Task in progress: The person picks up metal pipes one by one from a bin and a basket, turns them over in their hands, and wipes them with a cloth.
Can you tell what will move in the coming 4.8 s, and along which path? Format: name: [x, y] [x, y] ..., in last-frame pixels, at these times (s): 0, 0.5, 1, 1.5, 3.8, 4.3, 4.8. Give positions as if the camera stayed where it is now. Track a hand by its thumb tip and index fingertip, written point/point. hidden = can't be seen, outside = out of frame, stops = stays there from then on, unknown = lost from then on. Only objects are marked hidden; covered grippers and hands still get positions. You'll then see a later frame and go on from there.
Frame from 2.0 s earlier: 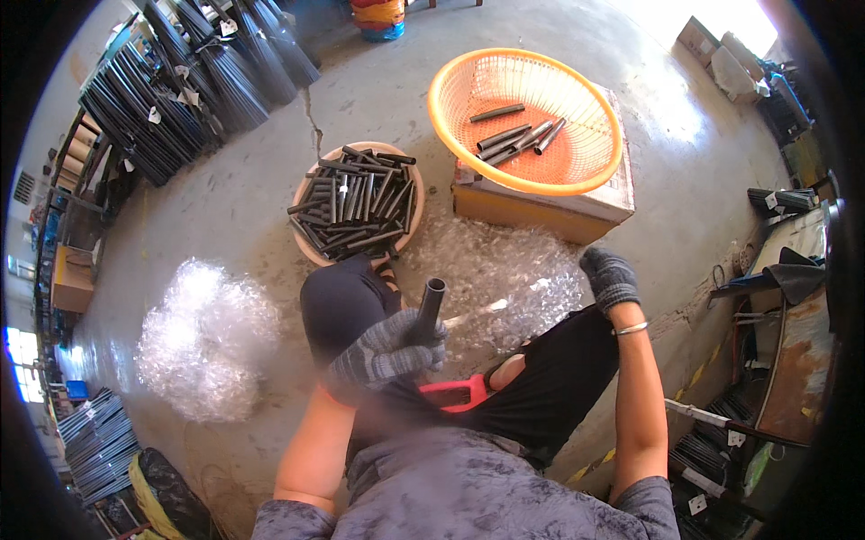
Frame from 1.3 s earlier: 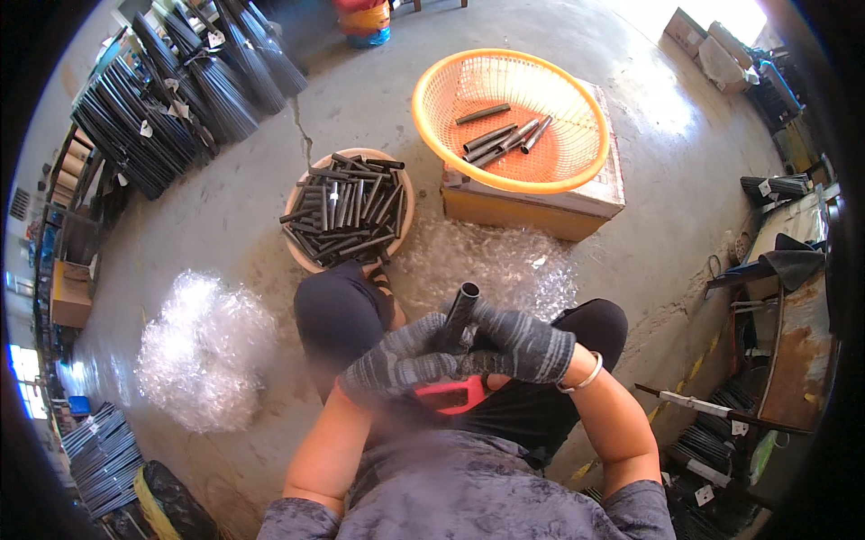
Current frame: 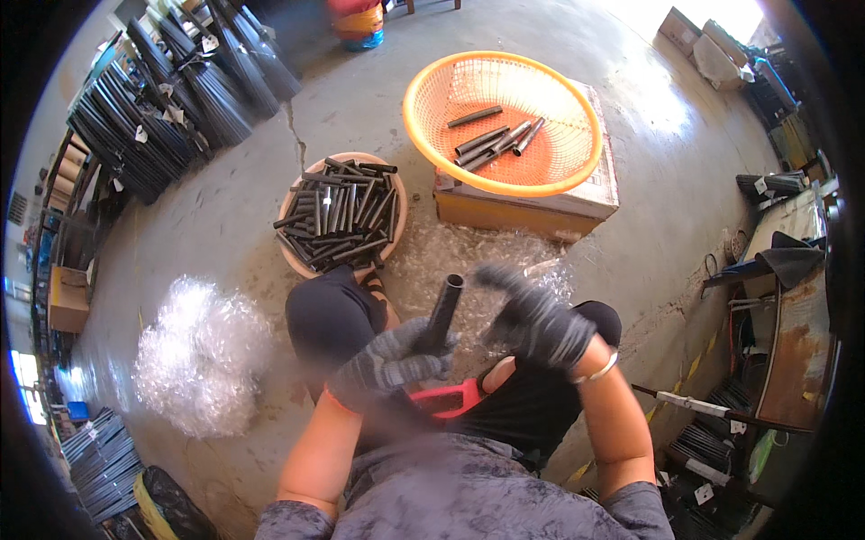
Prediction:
dark metal pipe: [441, 316] [439, 315] [437, 310] [435, 310] [195, 271] [337, 271] [327, 278]
clear plastic film strip: hidden hidden hidden hidden [501, 265] [423, 310] [518, 273]
left hand: [436, 370]/[448, 334] [435, 372]/[447, 340] [437, 369]/[444, 333] [435, 369]/[442, 337] [202, 276]/[211, 252] [368, 286]/[375, 264] [355, 288]/[359, 267]
right hand: [488, 334]/[479, 281] [486, 335]/[472, 294] [474, 356]/[455, 303] [482, 356]/[461, 314] [646, 268]/[647, 256] [424, 326]/[428, 269] [588, 277]/[608, 238]

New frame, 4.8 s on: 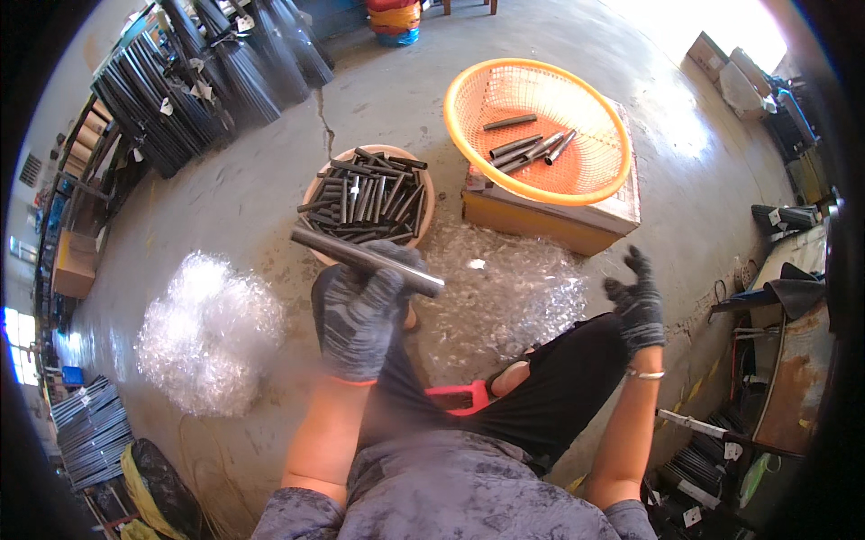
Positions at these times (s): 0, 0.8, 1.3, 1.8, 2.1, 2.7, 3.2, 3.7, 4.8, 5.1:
dark metal pipe: [368, 262] [331, 252] [286, 276] [338, 276] [337, 260] [311, 226] stops
clear plastic film strip: [541, 277] [657, 256] hidden hidden hidden hidden hidden hidden hidden hidden
left hand: [395, 274]/[398, 254] [343, 260]/[346, 237] [290, 278]/[294, 280] [350, 287]/[352, 290] [345, 274]/[347, 276] [328, 237]/[320, 238] [325, 270]/[320, 271] [324, 256]/[312, 254] [438, 164]/[447, 146] [521, 149]/[529, 150]
right hand: [606, 286]/[628, 249] [625, 284]/[646, 255] [573, 293]/[577, 272] [564, 294]/[567, 278] [560, 297]/[563, 283] [563, 303]/[564, 288] [563, 301]/[563, 287] [563, 309]/[565, 296] [530, 299]/[532, 284] [534, 291]/[537, 277]

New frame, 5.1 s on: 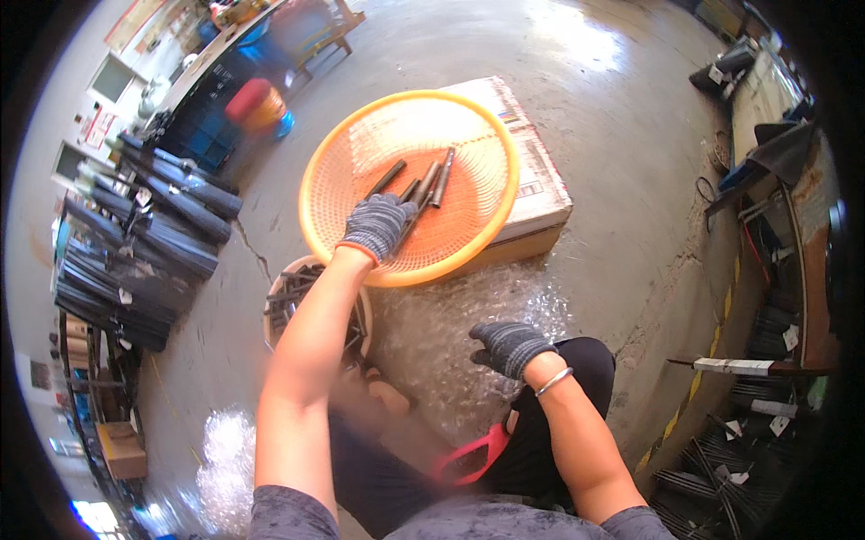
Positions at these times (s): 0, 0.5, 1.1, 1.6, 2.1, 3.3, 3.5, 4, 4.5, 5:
dark metal pipe: [426, 184] [419, 193] [445, 378] [426, 413] [408, 445] [387, 464] [389, 463] [373, 467] [367, 472] [381, 467]
left hand: [395, 218]/[406, 210] [422, 214]/[426, 203] [446, 380]/[436, 371] [431, 447]/[435, 431] [418, 444]/[418, 427] [378, 442]/[388, 428] [389, 444]/[399, 429] [376, 454]/[383, 437] [372, 459]/[382, 439] [385, 457]/[395, 437]
right hand: [478, 356]/[479, 336] [471, 353]/[472, 333] [451, 386]/[434, 335] [467, 409]/[454, 400] [467, 386]/[455, 333] [459, 351]/[453, 326] [462, 376]/[446, 364] [493, 351]/[485, 334] [495, 334]/[493, 316] [474, 358]/[463, 329]

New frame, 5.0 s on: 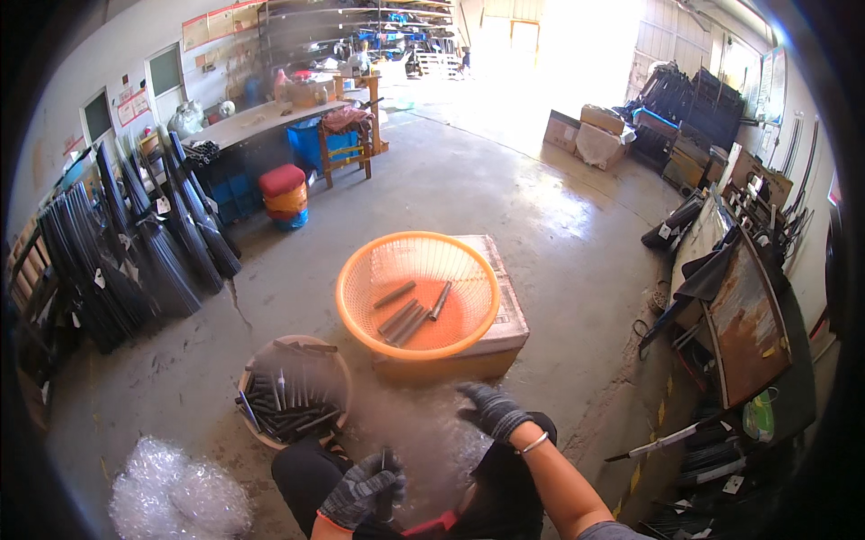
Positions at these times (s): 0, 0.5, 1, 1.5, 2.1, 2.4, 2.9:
dark metal pipe: [385, 483] [396, 479] [403, 481] [402, 481] [392, 478] [397, 478] [400, 475]
left hand: [390, 475]/[398, 462] [401, 477]/[409, 461] [411, 475]/[415, 464] [405, 476]/[413, 460] stops
right hand: [457, 420]/[451, 399] [446, 430]/[435, 409] [432, 462]/[415, 439] [439, 444]/[432, 424] [447, 433]/[437, 424] [449, 427]/[442, 409] [432, 450]/[417, 428]

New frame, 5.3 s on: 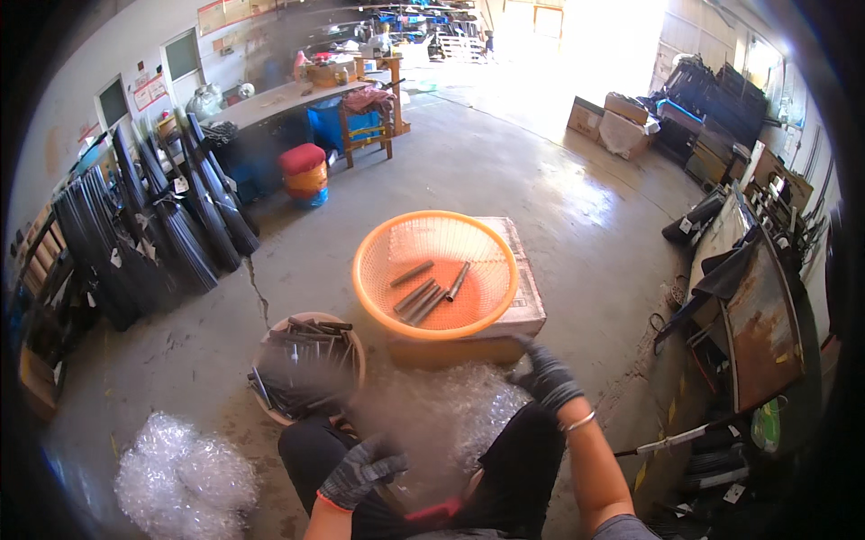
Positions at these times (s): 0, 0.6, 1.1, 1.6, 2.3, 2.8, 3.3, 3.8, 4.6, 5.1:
dark metal pipe: [388, 456] [376, 456] [371, 453] [374, 444] [377, 442] [378, 436] [386, 432] [387, 426] [402, 418] [405, 422]
clear plastic film strip: hidden hidden hidden hidden [513, 369] [495, 382] [478, 395] [475, 395] hidden hidden
left hand: [398, 465]/[401, 447] [389, 467]/[391, 449] [378, 468]/[381, 451] [382, 464]/[384, 448] [382, 466]/[386, 448] [382, 465]/[386, 445] [393, 465]/[398, 445] [394, 463]/[399, 443] [399, 459]/[410, 439] [395, 464]/[404, 443]
right hand: [505, 383]/[513, 345] [514, 370]/[518, 341] [526, 359]/[528, 354] [503, 373]/[499, 362] [515, 368]/[516, 349] [526, 366]/[524, 348] [504, 376]/[501, 359] [496, 378]/[498, 362] [459, 414]/[448, 403] [473, 395]/[469, 386]

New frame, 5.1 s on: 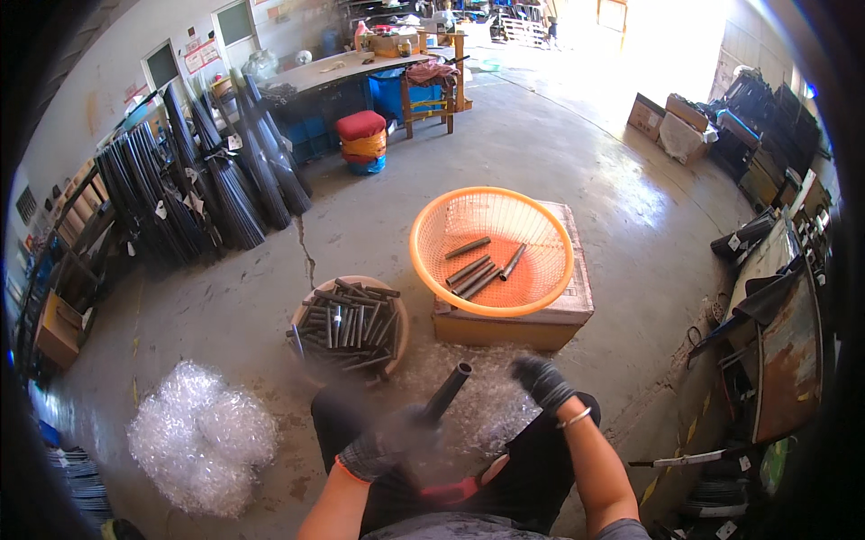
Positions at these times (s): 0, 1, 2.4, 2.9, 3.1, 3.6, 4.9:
dark metal pipe: [443, 397] [437, 395] [350, 388] [398, 389] [343, 378] [319, 330] [305, 349]
clear plastic film strip: hidden hidden [436, 388] [449, 384] [454, 382] hidden hidden
left hand: [426, 438]/[439, 418] [423, 437]/[433, 420] [388, 395]/[383, 381] [433, 400]/[430, 385] [381, 385]/[377, 372] [326, 371]/[328, 360] [312, 362]/[296, 358]
right hand: [510, 378]/[507, 368] [519, 379]/[517, 369] [475, 398]/[469, 383] [470, 417]/[470, 365] [497, 384]/[495, 365] [539, 365]/[548, 345] [557, 362]/[558, 366]

